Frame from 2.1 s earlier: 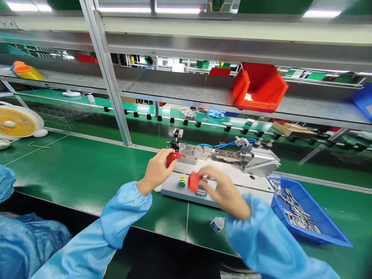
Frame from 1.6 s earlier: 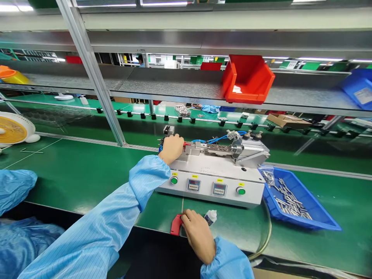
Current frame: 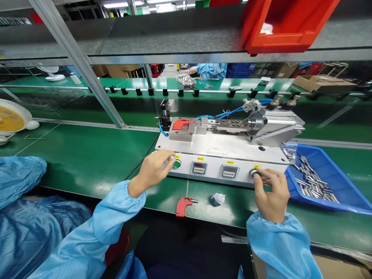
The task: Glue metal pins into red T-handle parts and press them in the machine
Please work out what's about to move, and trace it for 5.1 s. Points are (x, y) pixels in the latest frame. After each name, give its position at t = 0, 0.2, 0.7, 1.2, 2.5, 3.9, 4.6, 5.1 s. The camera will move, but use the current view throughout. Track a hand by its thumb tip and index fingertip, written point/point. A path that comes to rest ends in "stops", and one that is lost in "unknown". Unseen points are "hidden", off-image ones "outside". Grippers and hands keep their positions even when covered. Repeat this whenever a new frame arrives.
red plastic handle with metal pin: (183, 205) (183, 205) (183, 205) (183, 204) (187, 202) (184, 200) (177, 192) (176, 192)
left hand: (172, 156)/(174, 156) (175, 165)/(179, 161) (174, 162)/(176, 161) (183, 207)/(187, 196) (183, 203)/(188, 200) (183, 202)/(188, 197) (178, 187)/(184, 185) (178, 187)/(184, 185)
right hand: (255, 173)/(252, 170) (255, 172)/(253, 170) (255, 170)/(253, 169) (259, 192)/(257, 189) (233, 190)/(230, 192) (231, 191)/(229, 192) (226, 190)/(226, 191) (226, 189)/(226, 190)

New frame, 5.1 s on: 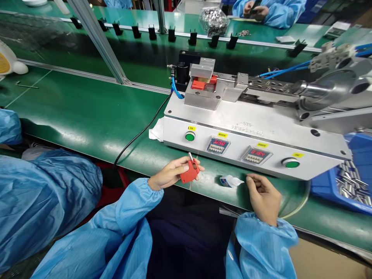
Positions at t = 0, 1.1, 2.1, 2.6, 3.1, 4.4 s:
left hand: (191, 166)/(198, 163) (191, 168)/(198, 164) (191, 173)/(192, 171) (193, 170)/(195, 169) (194, 172)/(199, 169) (195, 174)/(195, 170)

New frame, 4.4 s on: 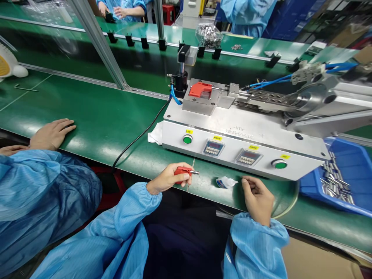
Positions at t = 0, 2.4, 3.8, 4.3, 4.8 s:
red plastic handle: (199, 89) hidden (216, 88) (145, 124) (113, 122)
red plastic handle: hidden hidden hidden (298, 249) (248, 223)
right hand: (242, 176)/(240, 177) (248, 200)/(244, 198) unknown

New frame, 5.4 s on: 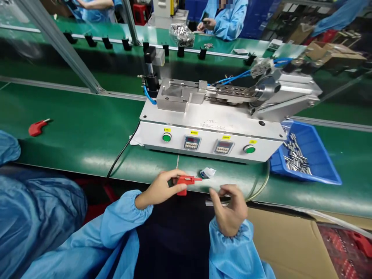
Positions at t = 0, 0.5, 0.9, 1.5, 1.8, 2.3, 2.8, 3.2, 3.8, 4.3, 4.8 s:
red plastic handle: (184, 183) (179, 175) (179, 176) (179, 176) (178, 176) (180, 182) (181, 181) (182, 183) (185, 180) stops
small white glue bottle: (206, 174) (214, 183) (212, 188) (211, 187) (215, 180) (215, 179) (218, 175) stops
small metal pin: hidden hidden hidden hidden hidden hidden hidden (309, 151) (240, 126) (190, 79) (189, 80)
left hand: (187, 183)/(189, 177) (181, 176)/(183, 169) (181, 177)/(183, 169) (180, 177)/(183, 170) (180, 177)/(183, 169) (181, 182)/(181, 175) (183, 182)/(182, 174) (184, 183)/(183, 175) (185, 181)/(189, 174) stops
right hand: (208, 185)/(214, 181) (207, 183)/(207, 180) (204, 184)/(206, 188) (205, 184)/(206, 189) (211, 183)/(211, 179) (211, 184)/(211, 169) (290, 151)/(290, 150) (299, 147)/(301, 151) (239, 124)/(243, 124) (192, 79)/(187, 79) (190, 79)/(184, 81)

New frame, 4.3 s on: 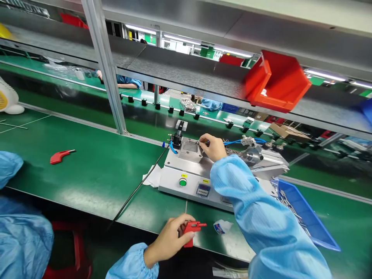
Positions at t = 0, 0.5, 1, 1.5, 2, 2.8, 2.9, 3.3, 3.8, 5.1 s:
right hand: (201, 142)/(197, 142) (199, 142)/(194, 142) (198, 143)/(192, 145) (199, 143)/(194, 146) (200, 144)/(196, 146) (202, 146)/(197, 146) (202, 145)/(197, 147) (202, 145)/(198, 147) (203, 146)/(197, 147) (207, 150)/(200, 145)

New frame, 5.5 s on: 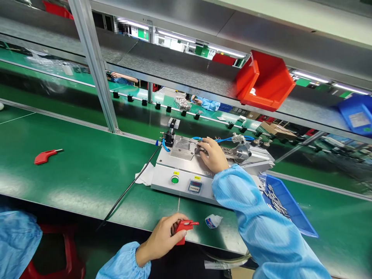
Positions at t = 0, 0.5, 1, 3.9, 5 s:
red plastic handle: (183, 228) (171, 214) (186, 140) (176, 147) (176, 147)
red plastic handle: hidden hidden hidden outside (181, 222)
left hand: (183, 231)/(188, 223) (177, 217)/(177, 207) (184, 140)/(183, 139) (164, 230)/(164, 225) (183, 222)/(177, 214)
right hand: (202, 151)/(195, 144) (220, 176)/(214, 171) (235, 217)/(227, 213) outside (209, 232)/(212, 220)

